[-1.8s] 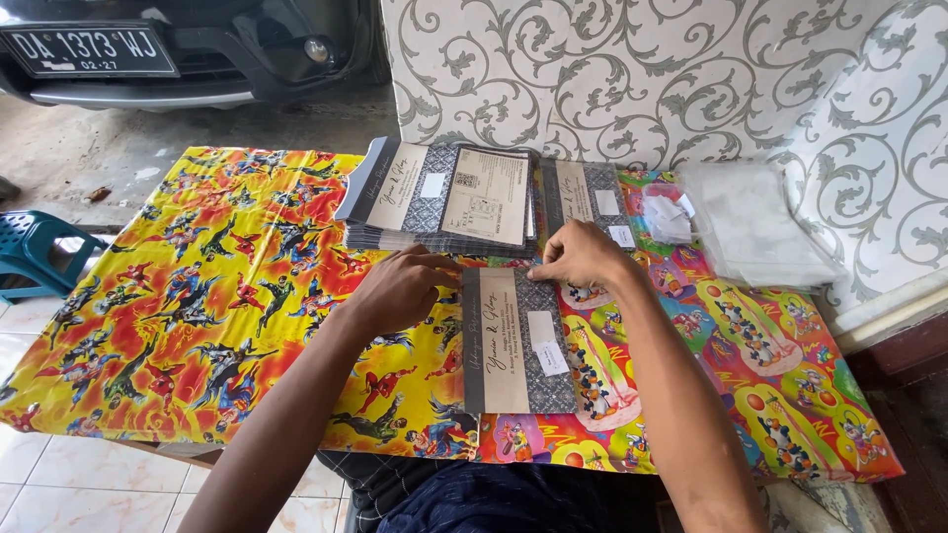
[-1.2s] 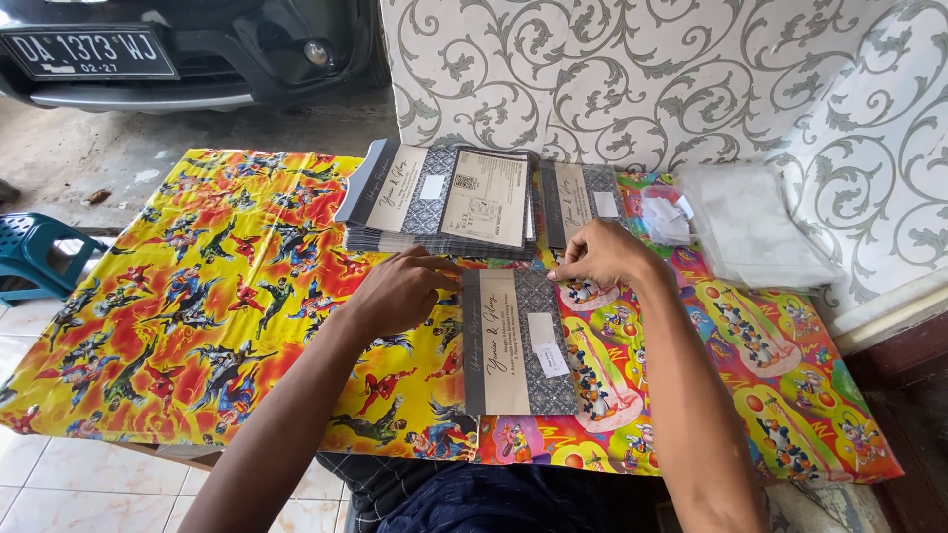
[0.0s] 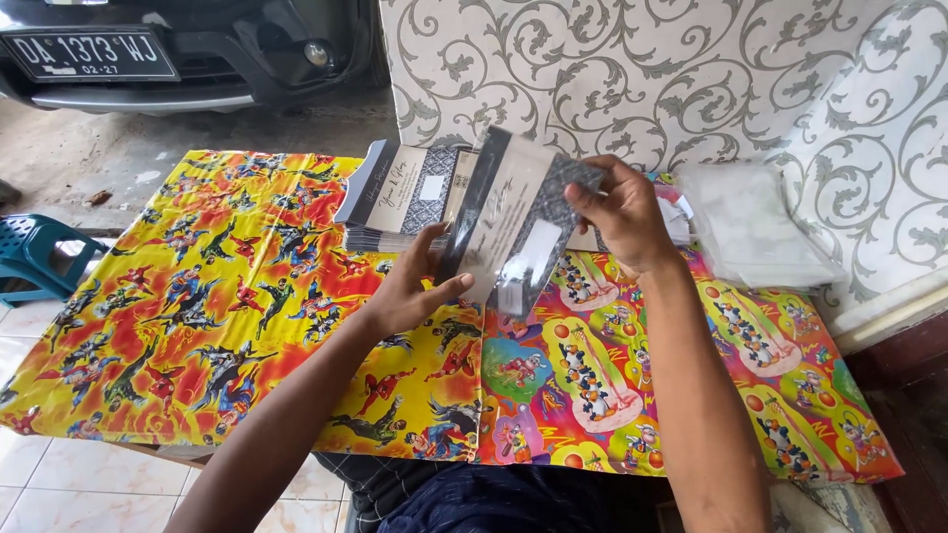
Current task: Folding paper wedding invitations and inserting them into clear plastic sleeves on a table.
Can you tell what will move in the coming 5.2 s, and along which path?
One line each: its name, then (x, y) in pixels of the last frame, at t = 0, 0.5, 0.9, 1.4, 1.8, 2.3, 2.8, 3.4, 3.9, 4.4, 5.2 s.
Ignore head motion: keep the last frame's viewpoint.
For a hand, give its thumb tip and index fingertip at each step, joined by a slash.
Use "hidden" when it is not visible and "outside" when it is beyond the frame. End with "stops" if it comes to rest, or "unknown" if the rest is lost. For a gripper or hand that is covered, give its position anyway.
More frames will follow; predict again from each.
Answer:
folded invitation in clear sleeve: (514, 222) (485, 249) (483, 246) (486, 245) (488, 246) (458, 154) (503, 127) (604, 163) (593, 187) (586, 205) (587, 202)
left hand: (471, 282)/(464, 235) (430, 238)/(425, 216) (430, 235)/(417, 210) (428, 232)/(419, 211) (437, 241)/(429, 218) (425, 221)/(410, 212) (420, 221)/(403, 202) (413, 224)/(396, 202) (414, 228)/(398, 204) (413, 228)/(399, 205) (440, 262)/(445, 227)
right hand: (570, 191)/(572, 178) (540, 262)/(545, 250) (547, 250)/(539, 234) (555, 245)/(545, 226) (557, 245)/(549, 234) (512, 249)/(510, 216) (528, 218)/(522, 214) (642, 223)/(641, 220) (632, 236)/(633, 229) (634, 235)/(638, 228) (544, 229)/(548, 214)

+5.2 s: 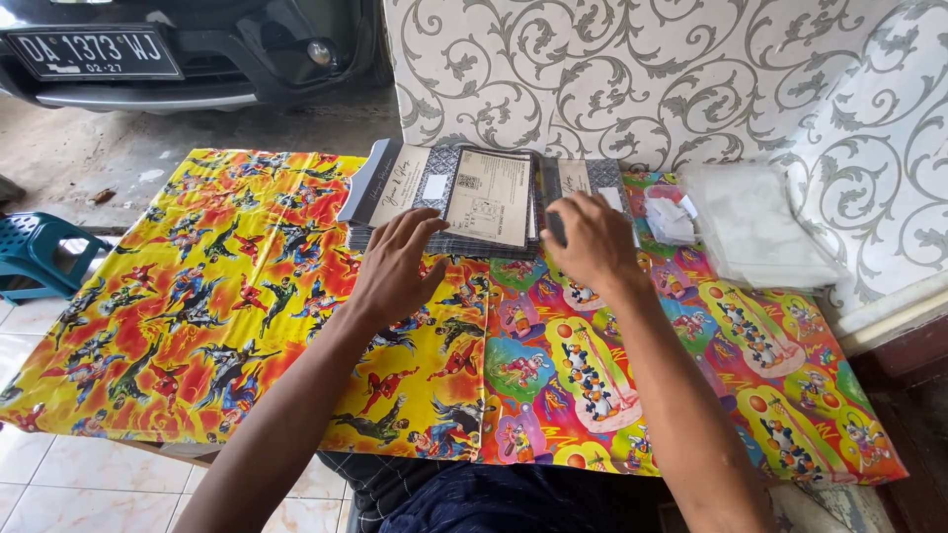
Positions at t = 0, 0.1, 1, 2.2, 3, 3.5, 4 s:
paper invitation with scalloped flap: (443, 191) (443, 191) (437, 197) (442, 197) (441, 203) (444, 205) (476, 195)
left hand: (443, 261)/(448, 225) (438, 261)/(444, 224) (442, 249)/(444, 237) (444, 249)/(447, 239) (445, 248)/(449, 239) (453, 247)/(456, 241) (430, 243)/(440, 225)
right hand: (547, 228)/(551, 213) (531, 240)/(533, 214) (525, 263)/(513, 233) (530, 262)/(514, 234) (532, 261)/(513, 234) (500, 241)/(500, 228) (549, 213)/(533, 199)

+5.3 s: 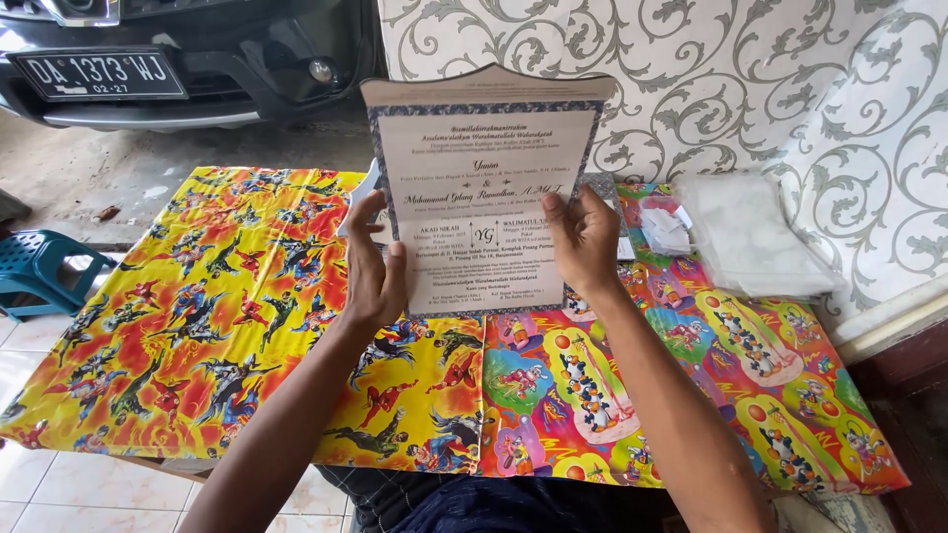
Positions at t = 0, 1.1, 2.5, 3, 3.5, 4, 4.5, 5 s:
paper invitation with scalloped flap: (483, 200) (479, 232) (498, 252) (486, 253) (491, 253) (488, 257) (502, 221) (486, 230)
left hand: (396, 242)/(376, 196) (424, 248)/(418, 223) (440, 271)/(444, 240) (425, 260)/(431, 237) (429, 266)/(438, 249) (428, 272)/(439, 251) (419, 262)/(443, 248) (436, 257)/(422, 206)
right hand: (548, 197)/(551, 216) (553, 223)/(554, 200) (567, 245)/(564, 223) (568, 274)/(547, 231) (570, 281)/(554, 240) (564, 290)/(551, 247) (562, 266)/(565, 250) (548, 276)/(555, 249)

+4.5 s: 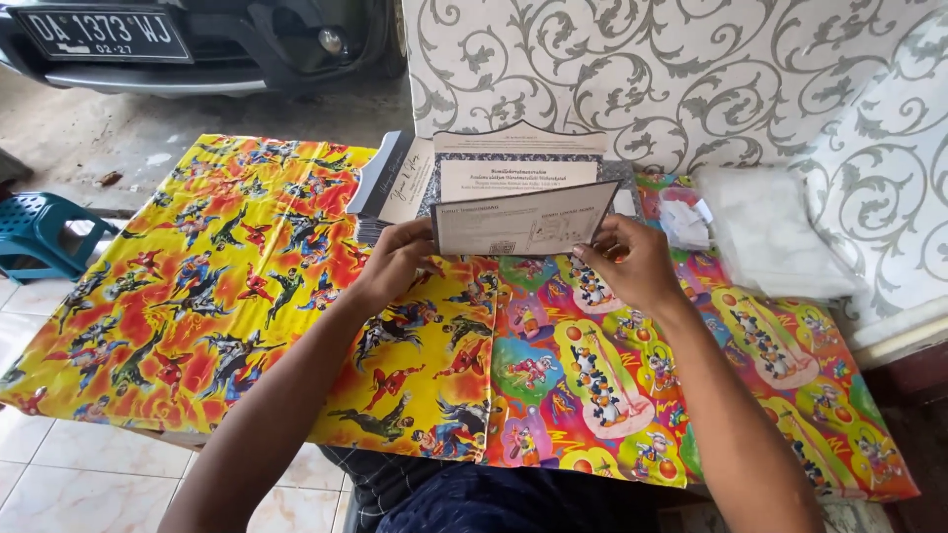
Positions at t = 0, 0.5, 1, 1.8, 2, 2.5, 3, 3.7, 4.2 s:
paper invitation with scalloped flap: (521, 204) (506, 213) (505, 241) (508, 253) (510, 260) (515, 270) stops
left hand: (433, 243)/(459, 229) (453, 239)/(440, 184) (461, 256)/(434, 199) (465, 258)/(459, 225) (467, 263)/(459, 236) (468, 273)/(455, 252) (460, 270)/(455, 216) (470, 288)/(479, 274) (469, 291)/(480, 271)
right hand: (581, 254)/(585, 237) (566, 264)/(575, 236) (573, 255)/(592, 209) (568, 255)/(585, 223) (566, 256)/(591, 226) (475, 315)/(507, 309) (457, 330)/(501, 325) (451, 336)/(503, 324) (451, 337)/(504, 327)

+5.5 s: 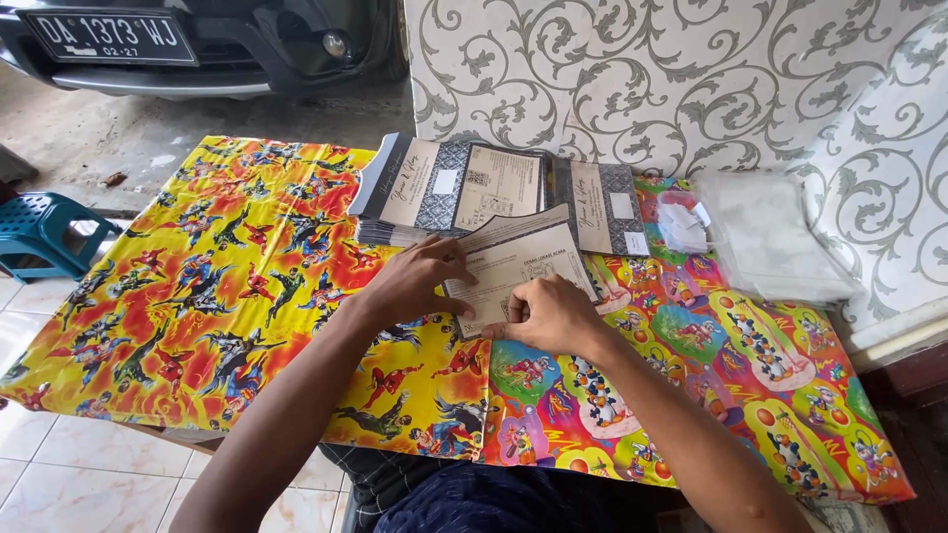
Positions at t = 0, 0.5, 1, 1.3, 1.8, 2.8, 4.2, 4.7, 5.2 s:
paper invitation with scalloped flap: (515, 272) (513, 272) (515, 271) (513, 272) (514, 271) (512, 273) (514, 272) (517, 312) (524, 318)
left hand: (473, 311)/(476, 278) (476, 315)/(476, 282) (475, 315)/(474, 282) (476, 314)/(473, 282) (469, 301)/(472, 281) (474, 313)/(472, 282) (474, 314)/(472, 280) (465, 336)/(475, 303) (465, 326)/(469, 294)
right hand: (478, 333)/(521, 330) (523, 320)/(559, 305) (594, 302)/(622, 283) (564, 302)/(600, 294) (451, 340)/(499, 333) (486, 331)/(535, 320) (598, 305)/(625, 294) (575, 270)/(577, 242) (565, 283)/(563, 280)

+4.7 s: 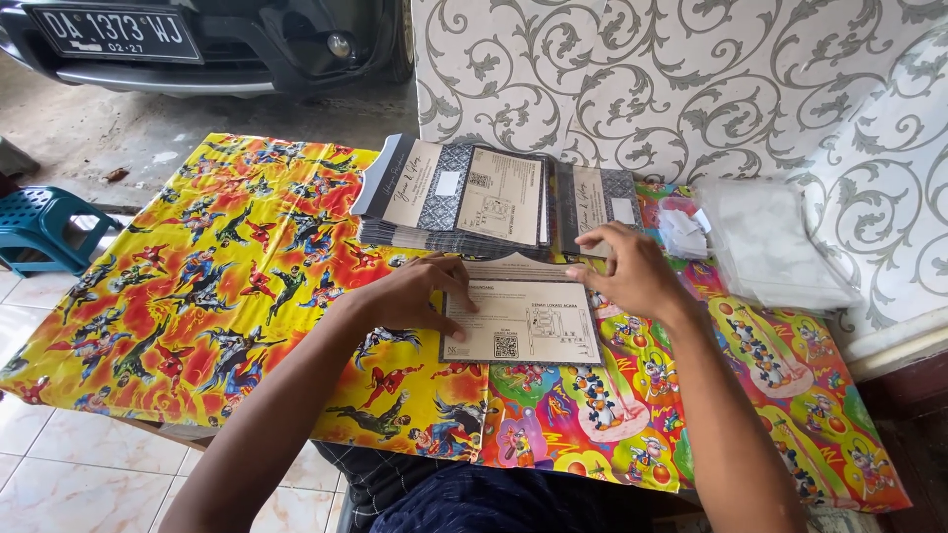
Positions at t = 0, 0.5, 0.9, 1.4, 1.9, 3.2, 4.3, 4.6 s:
left hand: (466, 337)/(476, 304) (466, 326)/(471, 295) (451, 281)/(449, 272) (449, 292)/(449, 286) stops
right hand: (577, 273)/(580, 246) (567, 286)/(564, 283) (558, 287)/(567, 295) (512, 282)/(529, 295) (453, 271)/(478, 281) (467, 275)/(504, 282) (589, 278)/(627, 258) (589, 278)/(627, 261)

